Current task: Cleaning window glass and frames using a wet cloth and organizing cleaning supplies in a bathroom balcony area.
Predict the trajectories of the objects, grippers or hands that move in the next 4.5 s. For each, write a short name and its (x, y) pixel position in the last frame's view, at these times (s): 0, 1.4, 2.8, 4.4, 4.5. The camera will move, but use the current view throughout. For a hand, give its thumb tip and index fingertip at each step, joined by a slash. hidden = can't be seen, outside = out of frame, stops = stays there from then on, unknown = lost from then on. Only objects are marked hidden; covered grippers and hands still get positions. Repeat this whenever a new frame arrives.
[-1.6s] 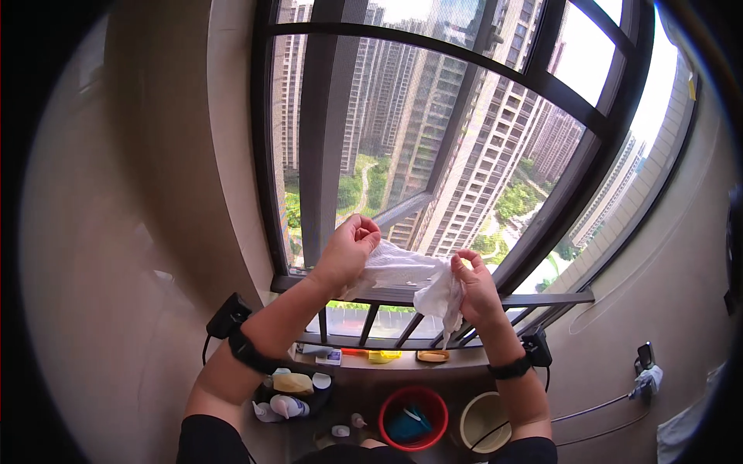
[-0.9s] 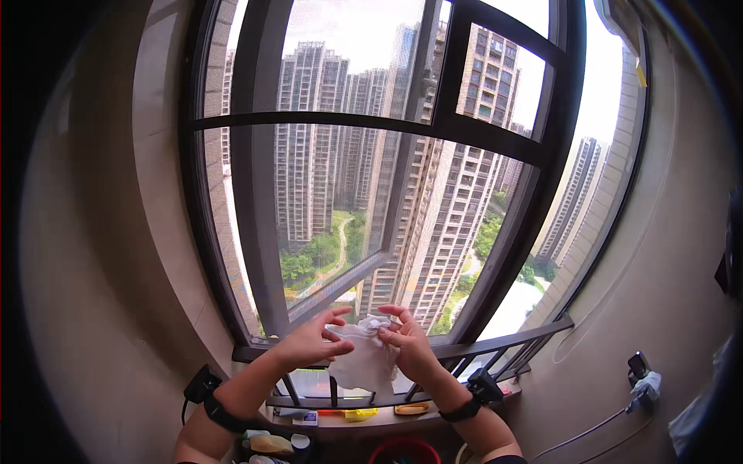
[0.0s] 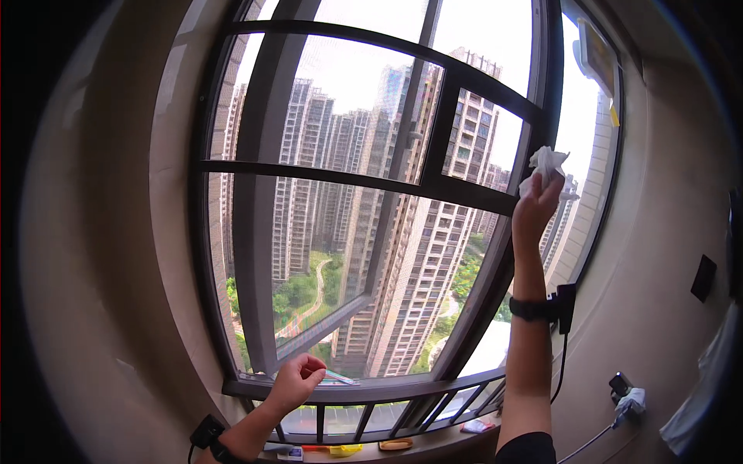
white cleaning cloth: (543, 169) (407, 142) (238, 107) (350, 296) (351, 295)
left hand: (324, 372)/(322, 370) (289, 397)/(289, 391) (297, 413)/(301, 393) stops
right hand: (538, 173)/(546, 166) (388, 168)/(385, 135) (225, 144)/(216, 131) (366, 297)/(354, 292) (363, 302)/(350, 299)

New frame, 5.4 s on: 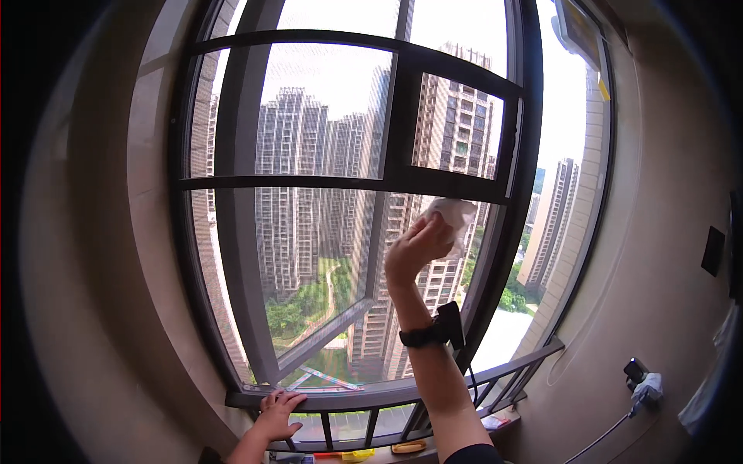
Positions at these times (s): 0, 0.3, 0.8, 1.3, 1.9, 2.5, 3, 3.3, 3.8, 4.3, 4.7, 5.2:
white cleaning cloth: (450, 220) (360, 250) (235, 283) (231, 289) (278, 198) (374, 282) (440, 317) (465, 275) (458, 343) (460, 332) (451, 361) (358, 354)
right hand: (416, 225)/(426, 216) (363, 271)/(357, 256) (243, 293)/(227, 284) (244, 302)/(228, 295) (258, 244)/(243, 226) (347, 313)/(346, 303) (409, 324)/(423, 313) (446, 299)/(448, 290) (462, 352)/(456, 344) (451, 345)/(449, 337) (459, 369)/(456, 358) (370, 368)/(360, 356)

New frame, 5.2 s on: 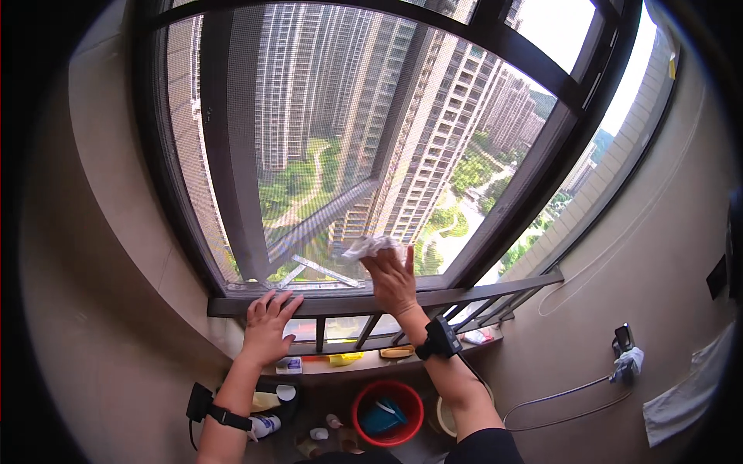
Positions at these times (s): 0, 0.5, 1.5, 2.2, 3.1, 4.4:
white cleaning cloth: (370, 247) (275, 236) (350, 275) (345, 278) (353, 299) (390, 315)
left hand: (290, 339)/(299, 301) (299, 337)/(304, 306) (283, 411)/(288, 403) (293, 421)/(297, 413) (329, 409)/(338, 404) (342, 411)/(352, 406)
right hand: (382, 266)/(373, 250) (289, 258)/(270, 249) (351, 291)/(336, 290) (352, 298)/(340, 296) (366, 307)/(352, 299) (390, 316)/(399, 304)

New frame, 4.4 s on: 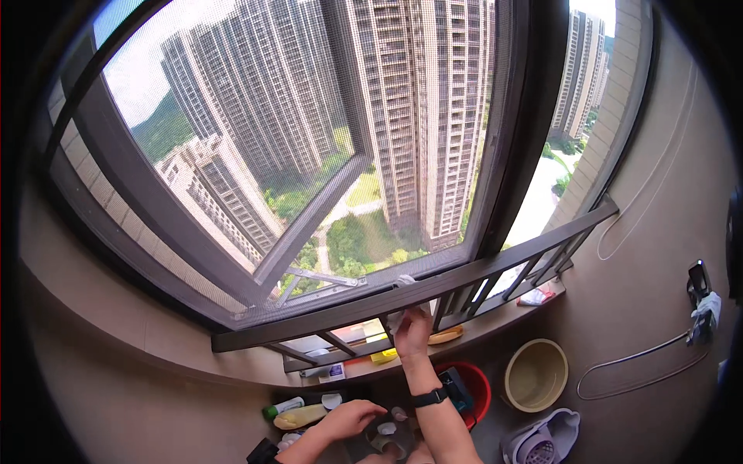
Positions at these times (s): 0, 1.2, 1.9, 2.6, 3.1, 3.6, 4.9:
white cleaning cloth: (406, 304) (469, 193) outside (280, 44) (410, 13) (484, 27) outside
left hand: (374, 419)/(385, 412) (284, 299)/(246, 255) (308, 322)/(273, 270) (311, 324)/(276, 271) (310, 325)/(283, 281) stops
right hand: (405, 306)/(415, 288) (465, 208)/(479, 177) outside (271, 77)/(253, 58) (408, 31)/(395, 18) (478, 38)/(478, 31) outside

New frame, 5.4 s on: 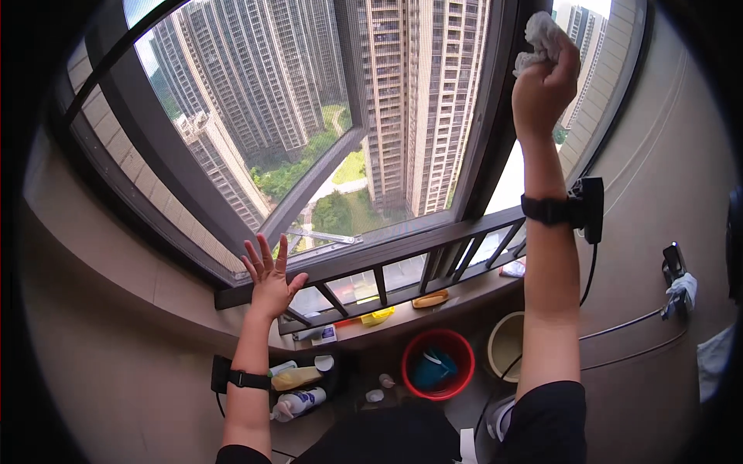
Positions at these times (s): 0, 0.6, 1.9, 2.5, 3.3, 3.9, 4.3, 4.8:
white cleaning cloth: (537, 43) (370, 258) (385, 284) (387, 302) (448, 284) (491, 269) (424, 324) (418, 322)
left hand: (304, 276)/(284, 237) (290, 304)/(281, 275) (297, 388)/(291, 381) (378, 374)/(374, 369) (381, 374)/(377, 369) (385, 372)/(383, 366) (403, 367)/(402, 361) (382, 376)/(380, 370)
right hand: (546, 55)/(548, 32) (370, 277)/(359, 268) (388, 284)/(383, 276) (388, 303)/(386, 299) (443, 300)/(435, 293) (492, 280)/(490, 267) (430, 319)/(427, 306) (400, 270)/(406, 253)

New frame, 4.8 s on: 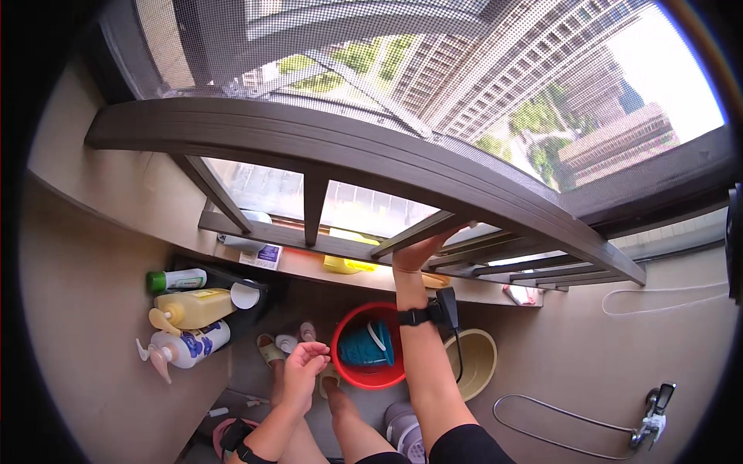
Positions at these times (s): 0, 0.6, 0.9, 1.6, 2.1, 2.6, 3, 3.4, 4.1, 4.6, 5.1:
white cleaning cloth: (406, 303) (401, 297) (398, 293) (420, 324) (389, 310) (455, 235) (503, 234) (477, 235) (471, 214) (435, 195) (408, 239)
left hand: (323, 356)/(323, 346) (317, 349)/(317, 340) (373, 326)/(363, 299) (405, 342)/(408, 317) (344, 310)/(346, 288) (326, 341)/(329, 328) (306, 346)/(308, 334) (288, 354)/(290, 346) (309, 352)/(311, 344) (314, 348)/(317, 340) (301, 352)/(302, 344)
right hand: (431, 222)/(459, 207) (430, 227)/(446, 224) (412, 295)/(423, 285) (433, 309)/(433, 294) (434, 308)/(417, 301) (415, 235)/(428, 226) (464, 220)/(487, 214) (448, 229)/(472, 224) (433, 227)/(451, 214) (407, 215)/(415, 198) (412, 253)/(407, 241)

